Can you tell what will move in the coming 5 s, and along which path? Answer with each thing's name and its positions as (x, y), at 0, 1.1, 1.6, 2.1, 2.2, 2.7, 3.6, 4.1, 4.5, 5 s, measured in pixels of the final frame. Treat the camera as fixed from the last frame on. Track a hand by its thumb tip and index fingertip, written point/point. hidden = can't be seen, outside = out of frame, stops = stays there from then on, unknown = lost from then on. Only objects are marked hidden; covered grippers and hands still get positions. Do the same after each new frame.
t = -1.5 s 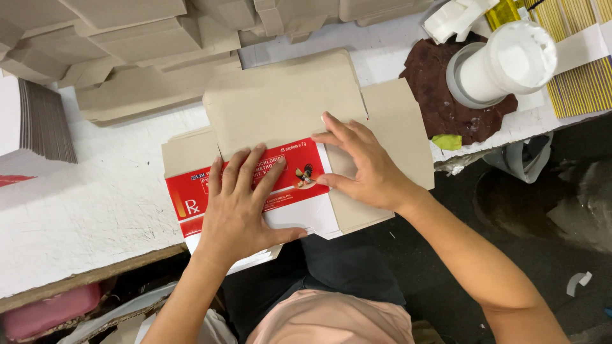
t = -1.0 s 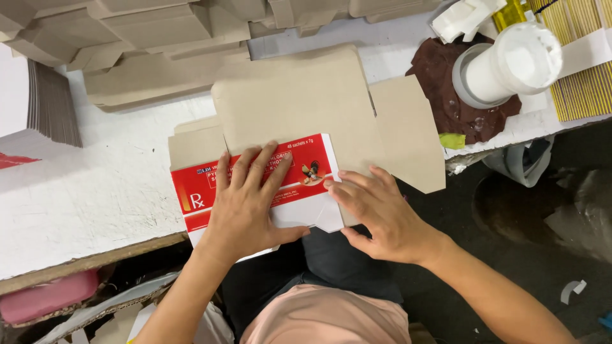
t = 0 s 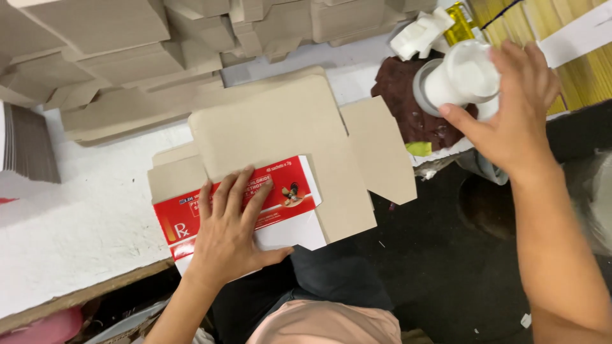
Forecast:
red and white printed carton blank: (279, 172) (278, 174) (271, 174) (270, 175) (270, 174) (267, 174) (258, 175) (261, 176) (263, 174) (256, 183)
left hand: (292, 253)/(265, 184) (292, 252)/(262, 182) (289, 255)/(265, 185) (290, 255)/(265, 186) (289, 255)/(265, 185) (286, 254)/(264, 184) (288, 255)/(264, 184) (224, 242)/(184, 207) (232, 238)/(188, 200) (328, 212)/(307, 170)
right hand: (440, 117)/(486, 60) (482, 113)/(475, 109) (316, 173)/(305, 162) (328, 189)/(310, 179) (335, 208)/(315, 199) (361, 193)/(370, 134) (317, 184)/(318, 140) (317, 185)/(317, 139) (316, 184)/(317, 139) (319, 171)/(326, 119)

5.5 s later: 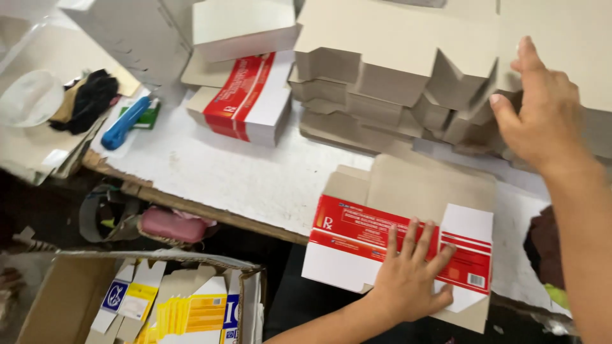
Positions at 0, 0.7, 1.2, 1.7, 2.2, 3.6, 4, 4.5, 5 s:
red and white printed carton blank: (478, 29) (466, 19) (383, 240) (393, 232) (415, 233) (424, 227) (428, 224) (422, 221) (420, 220)
left hand: (449, 290)/(449, 244) (448, 291)/(448, 245) (447, 287)/(450, 256) (423, 280)/(425, 261) (314, 237)/(327, 214) (359, 248)/(341, 204) (406, 295)/(417, 218) (403, 294)/(411, 222) (404, 295)/(409, 223)
right hand: (496, 102)/(528, 44) (583, 69)/(579, 56) (444, 267)/(455, 227) (455, 246)/(476, 215) (443, 255)/(478, 218) (439, 253)/(487, 208) (438, 253)/(491, 206) (483, 249)/(487, 214) (467, 245)/(452, 226)

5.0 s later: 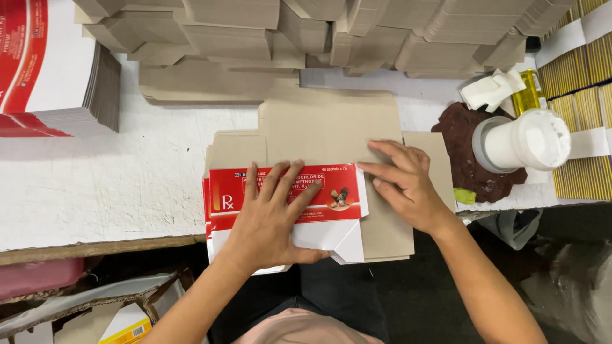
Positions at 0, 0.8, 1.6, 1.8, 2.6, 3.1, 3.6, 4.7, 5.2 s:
red and white printed carton blank: (322, 178) (320, 176) (315, 175) (315, 175) (315, 186) (319, 189) (314, 192) hidden hidden
red and white printed carton blank: hidden hidden hidden hidden hidden hidden hidden (292, 183) (338, 175)
left hand: (328, 258)/(316, 182) (325, 256)/(315, 181) (328, 257)/(315, 182) (328, 257)/(315, 181) (372, 227)/(363, 182) (372, 227)/(363, 182) (369, 230)/(361, 184) (270, 281)/(269, 246) (271, 231)/(257, 192)
right hand: (378, 185)/(361, 170) (417, 220)/(444, 163) (369, 196)/(387, 153) (369, 197)/(386, 153) (386, 142)/(413, 79) outside unknown

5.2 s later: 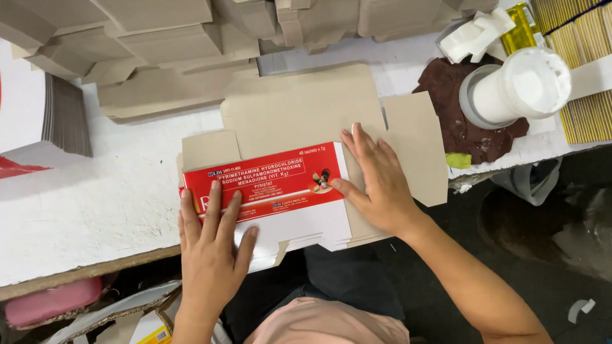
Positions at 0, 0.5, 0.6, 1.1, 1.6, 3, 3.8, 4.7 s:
red and white printed carton blank: (311, 162) (307, 165) (304, 162) (306, 167) (309, 165) (307, 167) (306, 164) (294, 163)
left hand: (255, 229)/(234, 194) (253, 227)/(222, 186) (264, 223)/(232, 177) (322, 241)/(300, 163) (320, 242)/(293, 163) (320, 244)/(302, 169) (323, 243)/(301, 166) (315, 246)/(289, 164)
right hand: (335, 181)/(359, 123) (330, 183)/(352, 125) (329, 183)/(350, 126) (379, 174)/(409, 113) (474, 127)/(511, 87) (356, 169)/(345, 150) (381, 210)/(366, 195) (357, 173)/(365, 128)

